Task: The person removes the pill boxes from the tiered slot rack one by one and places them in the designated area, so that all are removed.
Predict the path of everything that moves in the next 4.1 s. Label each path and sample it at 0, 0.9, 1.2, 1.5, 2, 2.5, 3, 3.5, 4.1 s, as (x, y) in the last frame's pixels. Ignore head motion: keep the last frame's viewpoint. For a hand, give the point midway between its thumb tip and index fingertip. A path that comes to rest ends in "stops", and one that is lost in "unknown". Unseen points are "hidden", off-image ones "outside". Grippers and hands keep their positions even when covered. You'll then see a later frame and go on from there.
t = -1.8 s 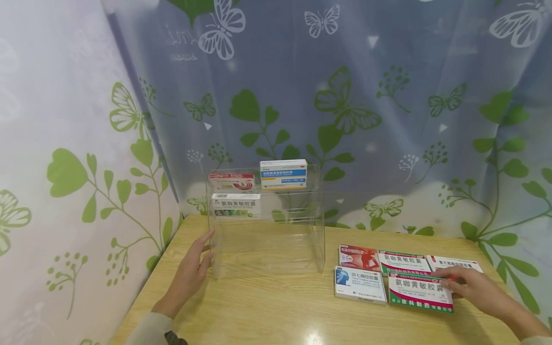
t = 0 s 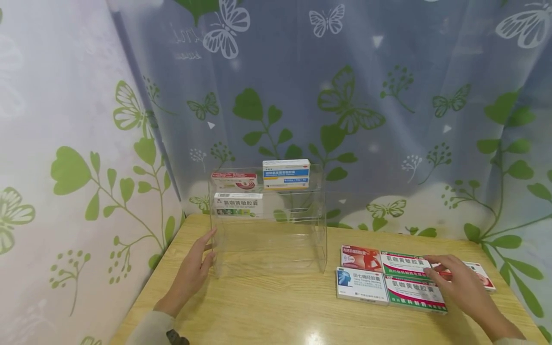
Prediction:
white pill box with light green pictures: (239, 204) (239, 204) (239, 204) (239, 204) (239, 204) (239, 205) (251, 193) (298, 192) (380, 219)
right hand: (415, 260) (339, 213) (313, 201) (289, 196) (264, 196) (254, 198) (269, 187) (316, 183) (394, 208)

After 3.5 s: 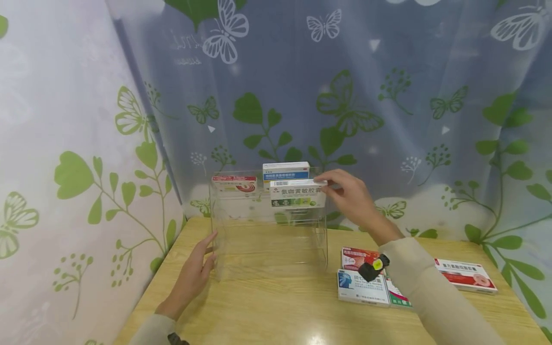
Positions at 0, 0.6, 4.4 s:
white pill box with light green pictures: (298, 194) (379, 221) (471, 302)
right hand: (316, 185) (394, 209) (483, 279)

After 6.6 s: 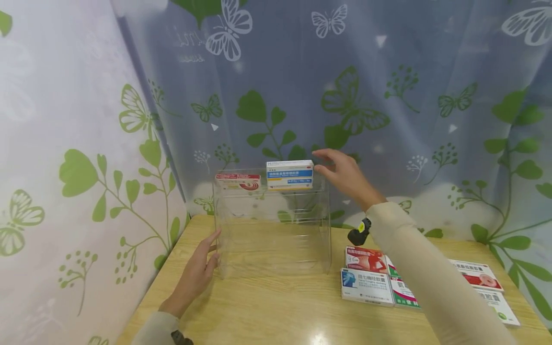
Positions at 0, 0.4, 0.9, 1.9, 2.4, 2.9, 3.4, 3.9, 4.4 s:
blue and white pill box with yellow stripe: (290, 174) (289, 175) (292, 158) (368, 219) (381, 289) (376, 324) (374, 322) stops
right hand: (312, 162) (300, 166) (306, 153) (381, 209) (392, 271) (386, 302) (388, 309) (385, 312) (386, 305)

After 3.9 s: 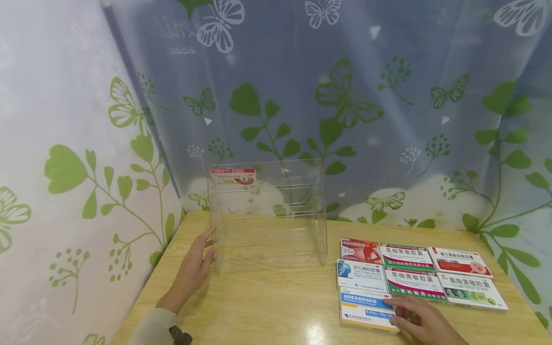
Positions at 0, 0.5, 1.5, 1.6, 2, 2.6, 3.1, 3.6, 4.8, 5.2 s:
white pill box with red swirl: (233, 176) (233, 176) (233, 176) (233, 176) (233, 176) (233, 176) (233, 176) (238, 170) (336, 192) (392, 234)
right hand: (380, 303) (381, 296) (337, 196) (329, 188) (292, 167) (251, 172) (244, 180) (251, 169) (348, 184) (402, 226)

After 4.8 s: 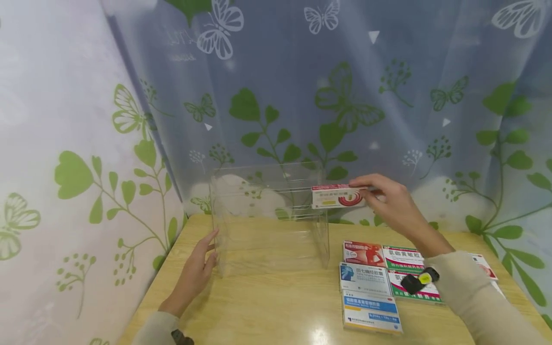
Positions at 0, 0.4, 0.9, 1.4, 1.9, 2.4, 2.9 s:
white pill box with red swirl: (338, 196) (396, 239) (431, 312) (428, 320) (424, 319) (422, 316) hidden
right hand: (349, 188) (405, 230) (436, 291) (430, 305) (423, 312) (419, 311) unknown

